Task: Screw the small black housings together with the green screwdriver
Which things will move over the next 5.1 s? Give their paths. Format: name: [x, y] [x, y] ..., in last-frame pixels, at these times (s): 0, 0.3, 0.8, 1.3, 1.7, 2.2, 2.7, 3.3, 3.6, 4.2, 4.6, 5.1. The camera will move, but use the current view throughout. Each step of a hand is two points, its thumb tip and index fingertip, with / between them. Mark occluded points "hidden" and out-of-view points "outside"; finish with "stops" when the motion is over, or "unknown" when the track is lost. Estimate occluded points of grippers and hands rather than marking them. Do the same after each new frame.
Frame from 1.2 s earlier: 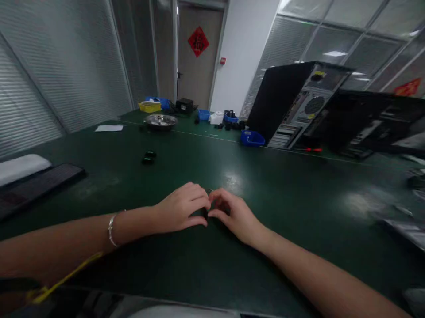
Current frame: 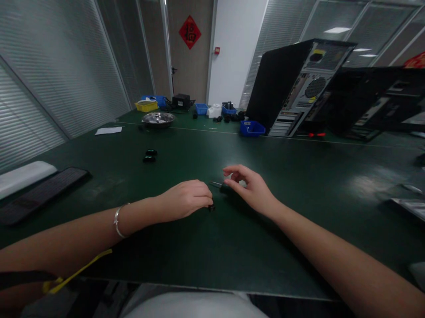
small black housing: [211, 205] [197, 189] [137, 154] stops
small black housing: [149, 160] [149, 160] [149, 160] [149, 160] hidden hidden hidden [204, 190] stops
left hand: [209, 204]/[213, 207] [195, 186]/[197, 190] [134, 152]/[134, 153] [131, 153]/[135, 155] [158, 158]/[156, 156] [194, 185]/[197, 182] [196, 194]/[212, 198] [202, 193]/[204, 190] [201, 194]/[204, 190] [201, 193]/[204, 190] [201, 194]/[205, 190] [204, 203]/[208, 185]
right hand: [227, 181]/[224, 172] [227, 193]/[223, 183] [227, 190]/[221, 185] [228, 191]/[221, 185] [228, 191]/[221, 186] [227, 189]/[222, 184] [226, 189]/[222, 183] [230, 196]/[219, 191] [230, 198]/[219, 194] [228, 199]/[216, 194] [227, 198]/[215, 192] [228, 196]/[218, 189]

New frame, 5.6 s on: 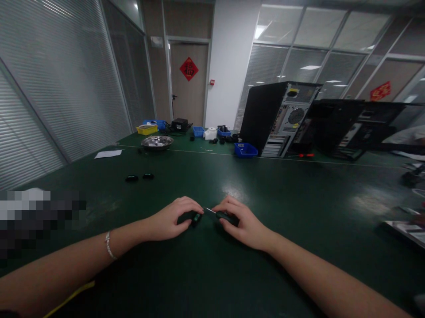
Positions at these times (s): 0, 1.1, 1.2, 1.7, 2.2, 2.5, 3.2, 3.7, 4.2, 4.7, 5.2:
green-handled screwdriver: [223, 216] [225, 223] [224, 225] [221, 225] [223, 222] [224, 222] [224, 219] [224, 221] [224, 222] [209, 212] [225, 208]
small black housing: [196, 219] [197, 222] [196, 222] [194, 224] [195, 223] [195, 223] [196, 224] [192, 224] [195, 224] [193, 227] [195, 228]
tiny green circuit board: [197, 218] [199, 220] [198, 221] [197, 221] [197, 221] [198, 221] [178, 251] [178, 251] [189, 245] [199, 239] [207, 233]
left hand: [189, 223]/[205, 215] [195, 227]/[202, 222] [196, 227]/[203, 222] [195, 228]/[202, 223] [196, 227]/[202, 223] [196, 227]/[202, 223] [195, 227]/[202, 222] [195, 227]/[201, 223] [194, 227]/[197, 224] [196, 241]/[194, 233] [197, 241]/[203, 221]
right hand: [223, 223]/[211, 214] [226, 231]/[213, 226] [225, 231]/[213, 227] [222, 231]/[210, 226] [225, 228]/[212, 224] [225, 228]/[214, 223] [224, 223]/[213, 217] [208, 232]/[196, 228] [183, 258]/[175, 258] [210, 234]/[198, 232] [211, 241]/[205, 234]

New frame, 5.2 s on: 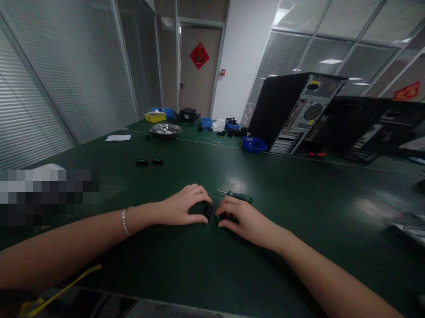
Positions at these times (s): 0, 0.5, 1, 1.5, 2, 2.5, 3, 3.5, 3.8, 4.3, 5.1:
green-handled screwdriver: [236, 196] [235, 189] [234, 184] [234, 184] [226, 176] [234, 180] [234, 192] [231, 197] stops
small black housing: [208, 211] [208, 214] [209, 215] [210, 217] [209, 212] [167, 155] [146, 154] stops
small black housing: [157, 162] [157, 162] [157, 162] [157, 162] [157, 162] [157, 162] [157, 162] [168, 164] [174, 165] [200, 191] [198, 192]
tiny green circuit board: [216, 218] [214, 213] [214, 214] [214, 216] [211, 210] hidden hidden hidden hidden hidden hidden
left hand: [208, 224]/[213, 206] [213, 229]/[214, 211] [214, 231]/[213, 214] [215, 231]/[213, 214] [211, 223]/[214, 208] [172, 160]/[171, 155] [146, 153]/[148, 151] [162, 165]/[167, 161] [175, 170]/[179, 167] [205, 196]/[212, 191] [204, 196]/[204, 192]
right hand: [220, 226]/[214, 219] [216, 220]/[211, 212] [216, 222]/[212, 217] [216, 224]/[211, 216] [233, 181]/[225, 173] [238, 185]/[231, 179] [237, 197]/[229, 189] [235, 201]/[226, 195] stops

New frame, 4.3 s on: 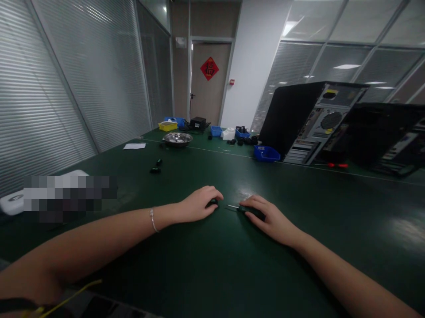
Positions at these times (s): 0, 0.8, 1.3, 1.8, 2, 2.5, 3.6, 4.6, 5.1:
small black housing: [212, 202] [210, 202] [214, 208] [215, 209] [215, 209] [216, 209] [217, 210] [218, 214] [221, 217]
tiny green circuit board: hidden [211, 201] [216, 207] [217, 207] [217, 208] [217, 207] [218, 208] [219, 212] [221, 215]
left hand: [216, 207]/[224, 202] [215, 207]/[215, 203] [220, 215]/[223, 209] [220, 216]/[221, 210] [220, 214]/[222, 210] [220, 215]/[222, 210] [221, 216]/[223, 211] [219, 202]/[224, 201] [216, 214]/[228, 214]
right hand: [248, 214]/[240, 207] [246, 212]/[238, 206] [246, 213]/[238, 206] [243, 219]/[235, 213] [244, 218]/[236, 212] [243, 221]/[235, 215] [244, 219]/[237, 213] [247, 214]/[240, 205] [249, 212]/[241, 203]

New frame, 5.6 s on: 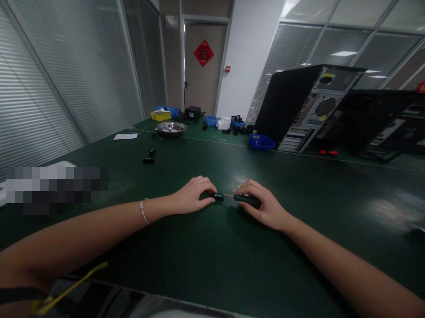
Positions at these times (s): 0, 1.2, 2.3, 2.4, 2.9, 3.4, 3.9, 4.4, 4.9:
green-handled screwdriver: [244, 199] [244, 195] [256, 198] stops
small black housing: [216, 196] [216, 197] [221, 198] [221, 198] [220, 199] [221, 206] stops
tiny green circuit board: [218, 195] [217, 213] hidden hidden [233, 204] [229, 201] [222, 203] stops
left hand: [215, 201]/[218, 196] [216, 202]/[219, 197] [216, 201]/[218, 198] [216, 201]/[218, 198] [216, 205]/[220, 200] [218, 224]/[228, 201] [223, 217]/[221, 203] stops
right hand: [243, 203]/[236, 197] [242, 199]/[235, 191] [221, 218]/[216, 219] [223, 216]/[219, 217] [236, 197]/[233, 191] [230, 207]/[228, 198] [221, 209]/[221, 201] [220, 207]/[220, 201] [220, 211]/[221, 200]

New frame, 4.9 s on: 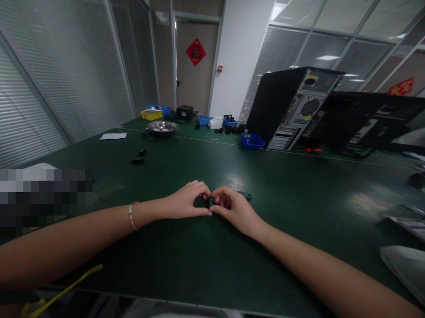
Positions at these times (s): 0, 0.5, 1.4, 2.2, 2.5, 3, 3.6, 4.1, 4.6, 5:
green-handled screwdriver: [245, 195] [245, 195] [231, 192] [232, 192] [231, 194] [232, 201] [229, 206] stops
small black housing: [137, 161] [137, 161] [137, 161] [137, 160] [167, 167] [207, 198] [206, 199] [206, 198] stops
small black housing: [207, 202] [208, 203] [170, 162] [156, 159] stops
tiny green circuit board: [211, 201] [211, 203] [172, 162] hidden hidden hidden hidden hidden hidden hidden
left hand: [213, 215]/[211, 202] [212, 216]/[212, 202] [174, 169]/[175, 161] [136, 164]/[137, 159] [165, 172]/[165, 170] [204, 203]/[207, 199] [203, 202]/[208, 199] stops
right hand: [210, 210]/[211, 198] [216, 209]/[211, 204] [234, 192]/[227, 189] [231, 194]/[225, 191] [229, 197]/[223, 190] [227, 204]/[214, 194] [225, 210]/[213, 200] [222, 205]/[212, 198] [221, 204]/[209, 197] [221, 204]/[209, 195]

